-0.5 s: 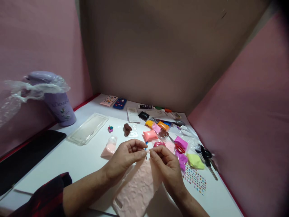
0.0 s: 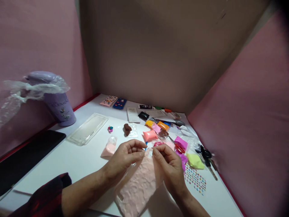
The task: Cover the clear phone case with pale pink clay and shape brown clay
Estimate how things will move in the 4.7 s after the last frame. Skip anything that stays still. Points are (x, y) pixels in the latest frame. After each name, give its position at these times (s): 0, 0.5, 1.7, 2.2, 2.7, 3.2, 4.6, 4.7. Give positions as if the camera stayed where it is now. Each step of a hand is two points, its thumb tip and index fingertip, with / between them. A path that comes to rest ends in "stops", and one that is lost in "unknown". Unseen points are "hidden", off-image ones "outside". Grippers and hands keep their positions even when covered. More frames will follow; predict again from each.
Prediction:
left hand: (147, 152)/(147, 147) (148, 158)/(148, 148) (149, 156)/(147, 146) (148, 155)/(147, 147) (149, 155)/(148, 147) (148, 154)/(147, 147) stops

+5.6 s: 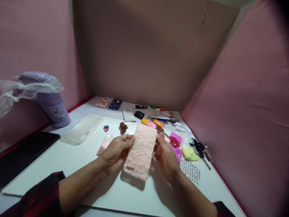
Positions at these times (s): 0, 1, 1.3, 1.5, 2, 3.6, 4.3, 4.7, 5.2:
phone case covered in pale pink clay: (141, 152) (142, 154) (144, 153) (144, 153) (145, 153) (165, 142) (158, 150) (137, 172) (134, 173)
blue sculpting tool: hidden hidden hidden hidden hidden (150, 152) hidden hidden (172, 165)
left hand: (140, 139)/(139, 140) (138, 141)/(138, 142) (143, 149)/(140, 140) (144, 148)/(140, 140) (144, 151)/(141, 141) (150, 165)/(150, 164) (132, 155)/(136, 156) (107, 151)/(112, 143) (111, 149)/(113, 144)
right hand: (161, 132)/(149, 138) (154, 136)/(152, 139) (155, 136)/(153, 140) (155, 136)/(153, 138) (156, 136)/(153, 139) (173, 128)/(168, 126) (163, 133)/(157, 134) (144, 146)/(146, 155) (143, 151)/(140, 152)

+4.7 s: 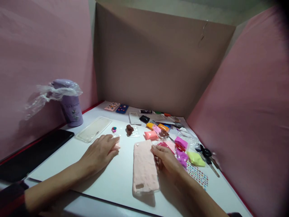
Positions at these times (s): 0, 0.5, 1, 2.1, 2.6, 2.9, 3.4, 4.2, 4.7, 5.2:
plastic bag of pale pink clay: (116, 145) (117, 143) (144, 144) (142, 148) (143, 152) (145, 154) (151, 151) (153, 151) (155, 150) (155, 149)
left hand: (116, 149)/(120, 142) (120, 146)/(122, 142) (147, 153)/(149, 141) (143, 148)/(146, 145) (143, 153)/(148, 154) (141, 151)/(148, 153) (143, 152)/(146, 153) (140, 138)/(137, 148) (137, 136)/(131, 140) (133, 135)/(130, 138)
right hand: (150, 145)/(152, 155) (149, 150)/(147, 151) (153, 148)/(152, 146) (153, 153)/(152, 156) (152, 155)/(151, 158) (154, 156)/(153, 156) (149, 158)/(148, 148) (152, 156)/(149, 149) (154, 155)/(151, 148) (156, 155)/(152, 147)

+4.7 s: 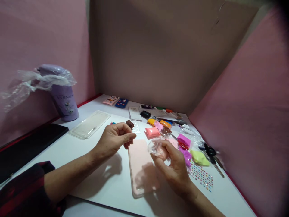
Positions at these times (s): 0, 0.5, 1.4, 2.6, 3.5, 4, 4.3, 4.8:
plastic bag of pale pink clay: (158, 150) (159, 149) (152, 155) (157, 138) (154, 138) stops
left hand: (138, 134)/(132, 138) (134, 132)/(130, 135) (130, 136)/(131, 140) (130, 137)/(133, 142) (121, 138)/(127, 141) (131, 138)/(132, 139) (136, 139)/(132, 133) (139, 134)/(137, 134)
right hand: (157, 155)/(154, 147) (159, 155)/(155, 147) (154, 160)/(149, 152) (156, 138)/(158, 130) (149, 151)/(149, 147) (142, 157)/(146, 144) (145, 152)/(150, 140) (147, 145)/(143, 139)

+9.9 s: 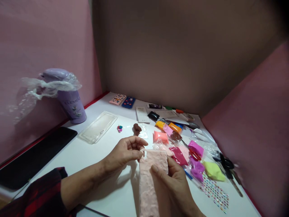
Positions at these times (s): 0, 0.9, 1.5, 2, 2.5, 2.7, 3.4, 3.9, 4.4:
left hand: (146, 155)/(147, 145) (147, 148)/(146, 145) (148, 153)/(147, 148) (147, 155)/(149, 148) (146, 155)/(152, 151) (147, 155)/(151, 153) (147, 149)/(148, 152) stops

